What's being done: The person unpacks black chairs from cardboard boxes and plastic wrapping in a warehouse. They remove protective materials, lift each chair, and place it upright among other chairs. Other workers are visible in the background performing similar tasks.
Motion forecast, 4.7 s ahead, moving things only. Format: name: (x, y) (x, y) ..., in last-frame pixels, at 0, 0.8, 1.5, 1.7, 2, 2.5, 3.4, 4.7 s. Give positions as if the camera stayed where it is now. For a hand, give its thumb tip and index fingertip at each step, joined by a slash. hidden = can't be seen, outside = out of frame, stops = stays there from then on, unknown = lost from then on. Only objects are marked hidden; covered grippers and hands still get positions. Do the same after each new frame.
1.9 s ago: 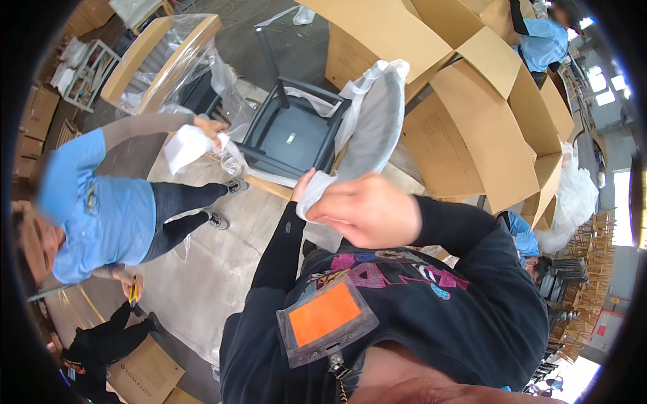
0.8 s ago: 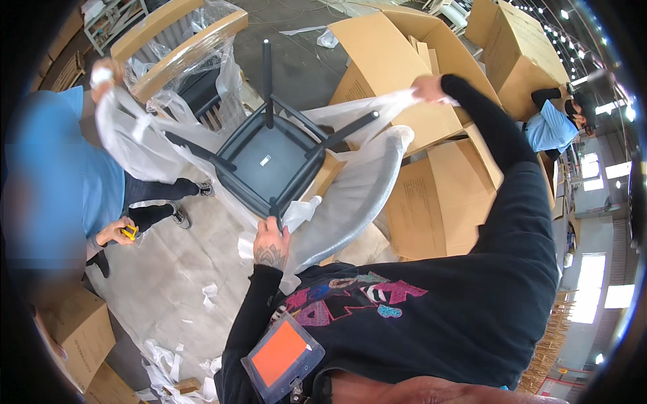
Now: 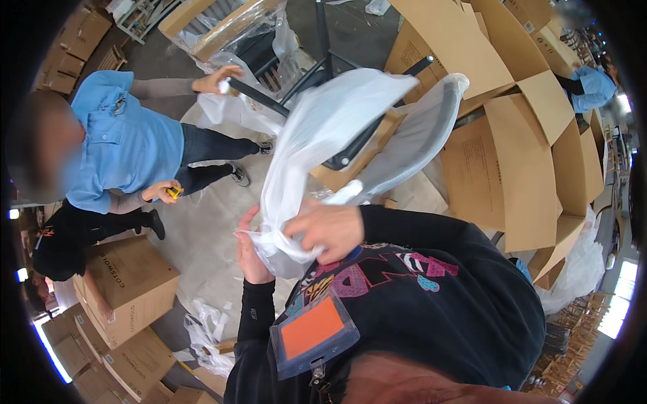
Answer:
black spindle-back chair: (329, 86) (329, 86) (331, 105) (327, 105) (323, 93) (274, 56) (139, 366) outside
long white foam wrap: (303, 151) (209, 240) hidden hidden hidden hidden hidden hidden
left hand: (250, 228)/(260, 218) (235, 271)/(228, 269) (261, 108)/(249, 88) (266, 106)/(265, 96) (257, 88)/(256, 87) (160, 27)/(169, 30) unknown
right hand: (327, 260)/(319, 253) (353, 189)/(345, 188) (363, 114)/(373, 122) (352, 122)/(356, 127) (356, 113)/(359, 117) (400, 80)/(396, 84) outside outside

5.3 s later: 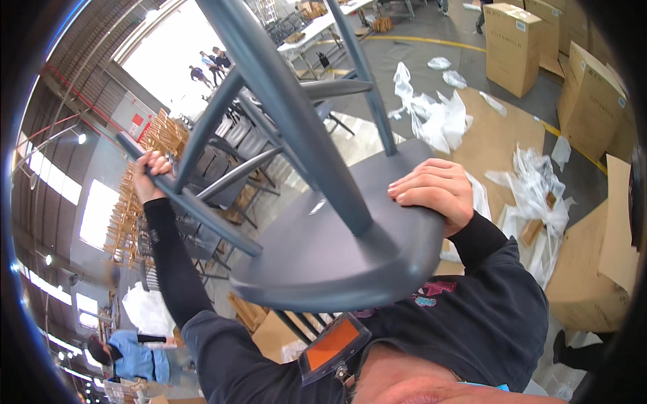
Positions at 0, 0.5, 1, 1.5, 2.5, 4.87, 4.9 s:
black spindle-back chair: (339, 227) (306, 74) (325, 33) (352, 18) (304, 35) hidden hidden
left hand: (148, 149)/(149, 156) (223, 51)/(234, 52) (291, 125)/(308, 127) (321, 59)/(322, 59) (275, 33)/(273, 35) (374, 42)/(378, 43) (378, 41)/(381, 42)
right hand: (403, 220)/(406, 195) (311, 51)/(318, 29) (330, 9)/(337, 3) outside (324, 27)/(328, 31) (321, 67)/(320, 69) (320, 69)/(319, 71)

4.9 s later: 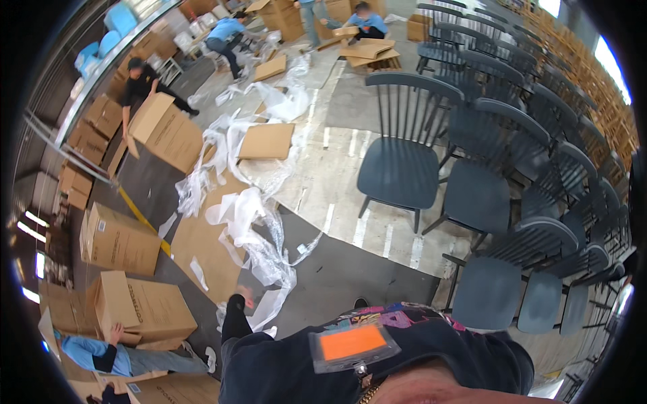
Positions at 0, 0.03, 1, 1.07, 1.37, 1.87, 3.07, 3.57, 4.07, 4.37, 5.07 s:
left hand: (262, 288)/(261, 292) (252, 282)/(252, 287) (260, 231)/(257, 235) (254, 218)/(250, 221) (239, 138)/(235, 140) (268, 112)/(268, 118) (262, 67)/(263, 68) (244, 56)/(244, 58) (239, 42)/(241, 48) stops
right hand: (439, 315)/(444, 314) (436, 305)/(441, 304) (308, 138)/(311, 140) (320, 139)/(326, 142) (345, 134)/(347, 138) (335, 58)/(338, 62) (276, 28)/(276, 30) (255, 25)/(256, 27) (253, 30)/(256, 31) (261, 44)/(264, 44) (267, 46)/(267, 45)

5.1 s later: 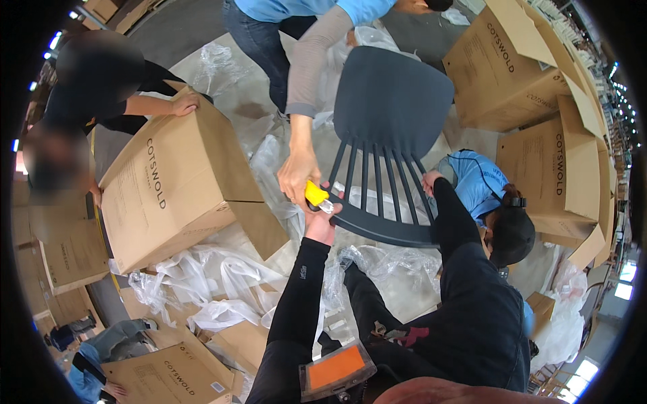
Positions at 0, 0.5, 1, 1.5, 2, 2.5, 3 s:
black spindle-back chair: (389, 126) (393, 185) (352, 296) (344, 365) (313, 400) outside outside
left hand: (340, 209)/(320, 182) (352, 312)/(331, 274) outside outside outside outside outside
right hand: (420, 175)/(420, 182) (425, 239)/(428, 249) (408, 306)/(411, 316) (409, 354)/(412, 364) (388, 377)/(391, 380) outside outside

